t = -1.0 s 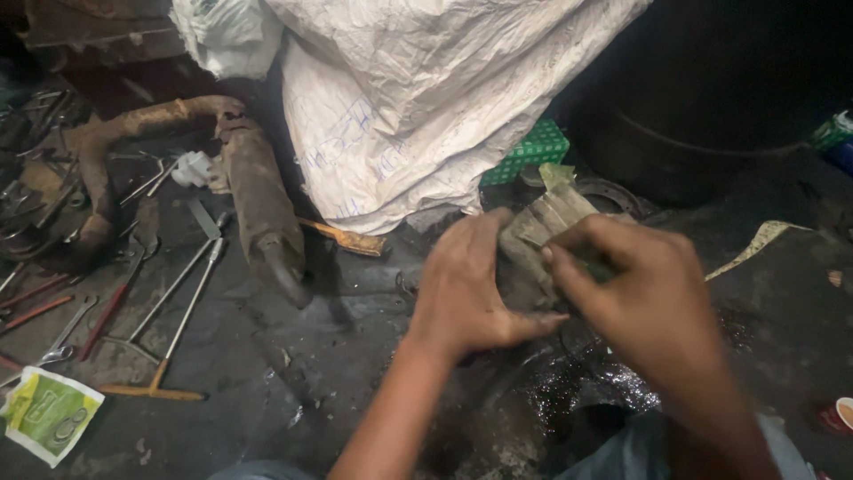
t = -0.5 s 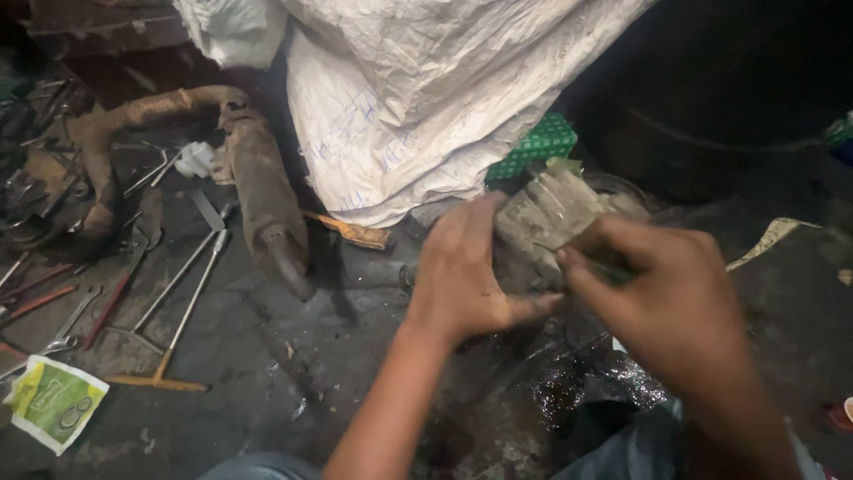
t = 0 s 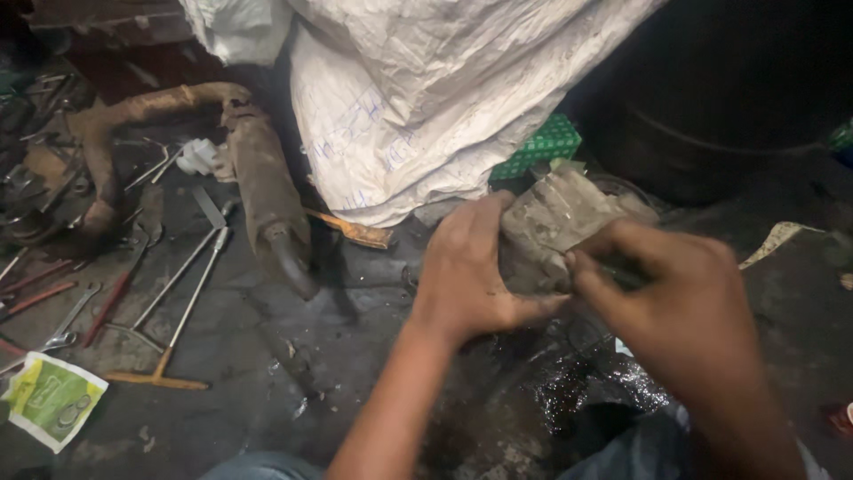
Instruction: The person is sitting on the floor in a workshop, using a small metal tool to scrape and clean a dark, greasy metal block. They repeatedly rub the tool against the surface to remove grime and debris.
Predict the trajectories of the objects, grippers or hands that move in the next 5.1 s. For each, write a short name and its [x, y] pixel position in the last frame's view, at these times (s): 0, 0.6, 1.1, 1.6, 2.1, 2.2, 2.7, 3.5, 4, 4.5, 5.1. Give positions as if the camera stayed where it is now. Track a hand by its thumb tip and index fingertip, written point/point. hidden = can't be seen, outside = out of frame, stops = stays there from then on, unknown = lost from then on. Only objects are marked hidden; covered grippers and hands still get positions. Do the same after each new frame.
green-handled screwdriver: [606, 271] [598, 266] [598, 271] [608, 272] [591, 277] [575, 271] [571, 275] [586, 285] [587, 279] [674, 317] [653, 323]
greasy metal engine block: [562, 233] [566, 233] [566, 236] [565, 236] [569, 235] [574, 238] [576, 234] [583, 238] [585, 240] [589, 248] [590, 249]
left hand: [570, 296]/[508, 193] [563, 301]/[509, 197] [565, 305]/[512, 199] [569, 304]/[511, 199] [557, 306]/[514, 201] [562, 307]/[520, 202] [557, 311]/[524, 207] [573, 322]/[531, 208] stops
right hand: [573, 267]/[579, 263] [564, 264]/[567, 258] [564, 265]/[570, 259] [566, 268]/[575, 265] [558, 279]/[564, 272] [546, 270]/[553, 259] [544, 278]/[558, 261] [559, 280]/[575, 274] [582, 284]/[599, 274] [600, 285]/[615, 271] [587, 289]/[609, 288]

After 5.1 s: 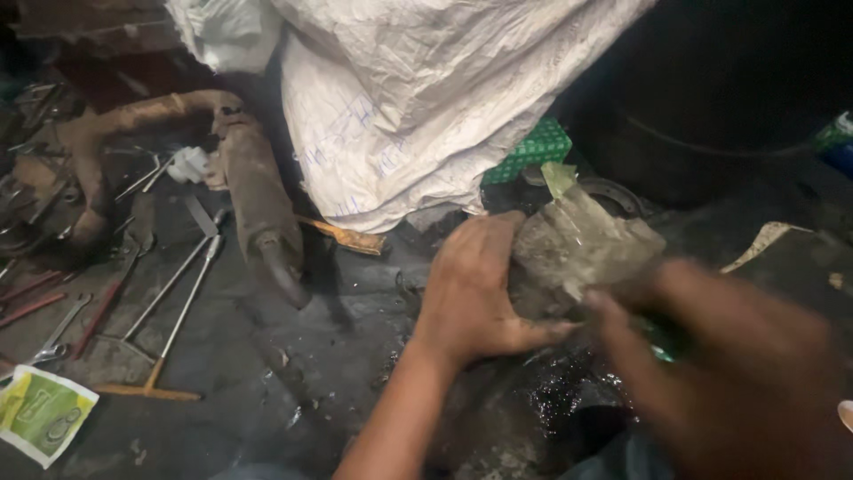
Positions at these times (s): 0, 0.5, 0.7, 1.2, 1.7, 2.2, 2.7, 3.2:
green-handled screwdriver: [640, 327] [622, 298] [559, 282] [612, 288] [570, 277] [594, 267] [604, 267] [588, 272]
greasy metal engine block: [577, 253] [569, 251] [573, 237] [568, 248] [566, 242] [556, 247] stops
right hand: [574, 295]/[596, 293] [571, 282]/[589, 272] [548, 291]/[564, 283] [564, 271]/[577, 263] [537, 271]/[550, 264] [557, 258]/[569, 257] [560, 264]/[572, 266] [555, 263]/[573, 255]

